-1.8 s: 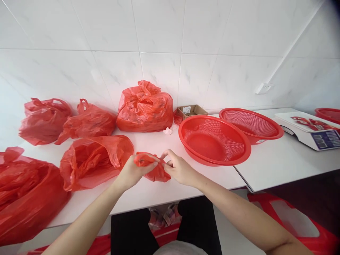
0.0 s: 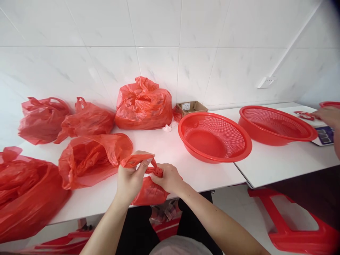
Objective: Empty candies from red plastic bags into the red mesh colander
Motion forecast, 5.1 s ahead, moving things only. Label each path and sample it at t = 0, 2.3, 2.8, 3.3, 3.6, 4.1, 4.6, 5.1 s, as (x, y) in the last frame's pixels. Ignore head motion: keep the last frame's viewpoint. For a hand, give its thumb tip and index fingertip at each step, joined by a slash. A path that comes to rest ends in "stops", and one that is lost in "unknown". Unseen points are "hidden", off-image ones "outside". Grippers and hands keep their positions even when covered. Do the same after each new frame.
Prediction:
small red plastic bag: hidden hidden hidden hidden (74, 138) (159, 141) (168, 162) (170, 174)
right hand: (151, 175)/(159, 178) (183, 173)/(175, 169) (187, 177)/(183, 176) (123, 152)/(124, 140) (123, 151)/(127, 141) (169, 144)/(170, 146) (202, 168)/(202, 167) (171, 180)/(166, 177)

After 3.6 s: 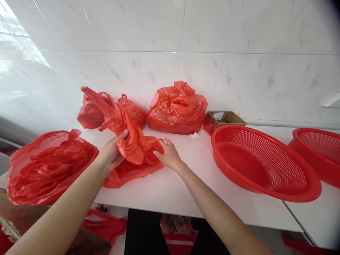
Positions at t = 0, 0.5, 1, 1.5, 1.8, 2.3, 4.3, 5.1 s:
small red plastic bag: (123, 131) (199, 151) (201, 175) (207, 192) (191, 200) (204, 208) (251, 230) (226, 246)
red mesh colander: (263, 163) (263, 163) (263, 163) (263, 163) (263, 163) (263, 163) (280, 164) outside
red mesh colander: (320, 154) (320, 154) (320, 154) (320, 154) (320, 154) (320, 154) outside (278, 206)
left hand: (132, 131)/(135, 137) (185, 147)/(180, 156) (170, 174)/(167, 177) (191, 196)/(185, 168) (176, 176)/(172, 178) (176, 188)/(169, 193) (232, 169)/(221, 155) (210, 212)/(201, 220)
right hand: (155, 151)/(158, 141) (211, 157)/(209, 159) (248, 196)/(244, 194) (209, 200)/(204, 194) (218, 207)/(212, 207) (209, 212)/(197, 201) outside outside

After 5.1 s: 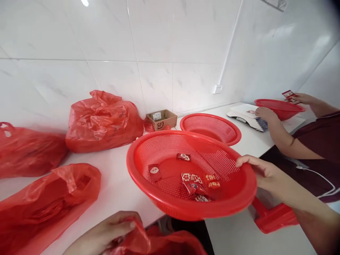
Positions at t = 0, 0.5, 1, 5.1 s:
small red plastic bag: (159, 242) hidden hidden (112, 215)
red mesh colander: (190, 174) (174, 148) stops
right hand: (238, 177)/(237, 169) (210, 164)/(205, 152) (175, 170)/(170, 160) (134, 186)/(136, 178)

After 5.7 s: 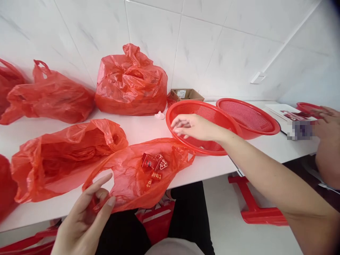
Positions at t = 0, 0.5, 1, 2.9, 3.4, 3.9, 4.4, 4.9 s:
small red plastic bag: (139, 175) (139, 174) (140, 174) (145, 174) (119, 181) (132, 179) (164, 166) (157, 166)
dark red and white candy packet: (203, 124) (203, 124) hidden (174, 125) hidden hidden hidden hidden
right hand: (175, 137)/(172, 134) (198, 142)/(189, 138) (184, 135)/(181, 134) (177, 125)/(177, 122) (183, 173)/(181, 166) (204, 119)/(200, 123) (164, 106)/(158, 108) (169, 121)/(169, 120)

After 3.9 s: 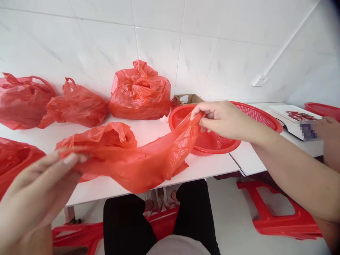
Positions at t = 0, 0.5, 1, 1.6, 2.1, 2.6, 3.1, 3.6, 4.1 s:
small red plastic bag: (143, 163) (166, 152) (162, 155) (159, 153) (166, 162) (170, 152) (181, 164) (161, 165) (157, 158)
left hand: (79, 145)/(85, 147) (178, 132)/(173, 122) (159, 111)/(160, 124) (165, 136)/(165, 139) (158, 137)/(167, 132) (141, 157)/(147, 157) (173, 142)/(170, 148) (164, 136)/(162, 146) (155, 139)/(154, 147)
right hand: (199, 119)/(197, 122) (166, 108)/(162, 110) (170, 120)/(171, 119) (170, 128)/(162, 116) (165, 136)/(158, 137) (191, 121)/(191, 127) (158, 125)/(157, 131) (154, 157)/(174, 127) (161, 158)/(157, 155)

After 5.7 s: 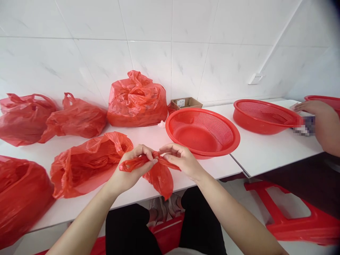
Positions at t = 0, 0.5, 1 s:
small red plastic bag: (158, 174) (149, 176) (155, 175)
left hand: (156, 160)/(151, 160) (148, 157)/(146, 159) (152, 158)/(156, 155)
right hand: (165, 156)/(161, 152) (158, 168)/(156, 167) (161, 158)/(161, 161)

